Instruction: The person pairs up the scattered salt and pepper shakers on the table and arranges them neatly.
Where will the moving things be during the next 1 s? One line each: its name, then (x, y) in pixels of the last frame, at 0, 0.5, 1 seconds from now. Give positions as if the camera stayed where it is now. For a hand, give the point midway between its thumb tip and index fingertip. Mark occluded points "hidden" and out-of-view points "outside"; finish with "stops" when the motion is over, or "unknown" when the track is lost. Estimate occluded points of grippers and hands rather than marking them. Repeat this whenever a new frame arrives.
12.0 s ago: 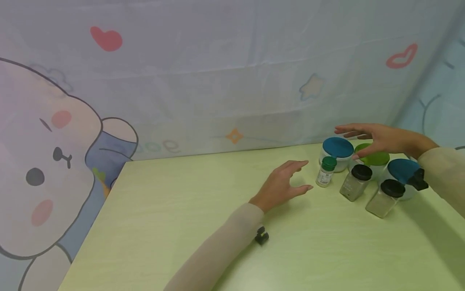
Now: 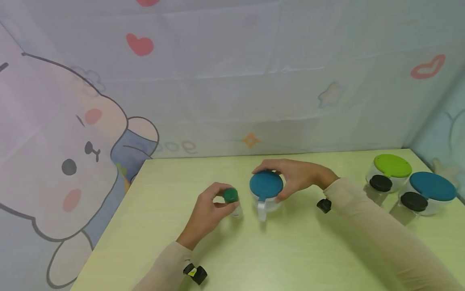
small shaker with green cap: (232, 201) (225, 203) (217, 205)
seasoning pot with blue lid and handle: (267, 192) (260, 194) (253, 196)
left hand: (235, 194) (226, 196) (219, 196)
right hand: (260, 185) (253, 187) (246, 189)

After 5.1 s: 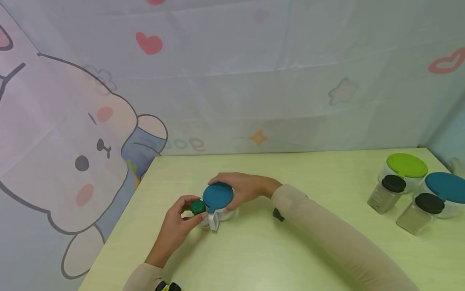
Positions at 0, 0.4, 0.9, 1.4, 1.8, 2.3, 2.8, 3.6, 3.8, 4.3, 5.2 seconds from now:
left hand: (204, 203) (202, 204) (201, 204) (201, 205) (201, 205) (200, 205) (201, 204) (201, 205) (201, 204) (201, 199) (214, 185)
right hand: (216, 194) (214, 194) (213, 194) (213, 194) (213, 195) (212, 194) (212, 195) (212, 194) (212, 194) (215, 192) (236, 183)

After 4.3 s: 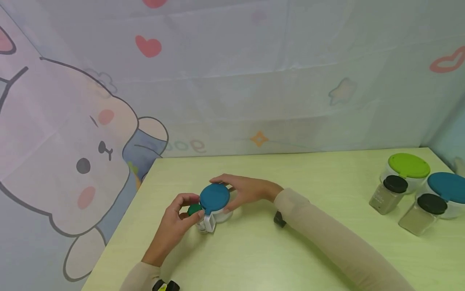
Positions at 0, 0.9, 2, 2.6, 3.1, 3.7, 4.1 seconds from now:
left hand: (202, 200) (214, 186) (235, 178) (245, 179) (251, 181) (257, 182) (263, 184)
right hand: (216, 193) (236, 184) (264, 178) (282, 177) (300, 174) (320, 173) (334, 175)

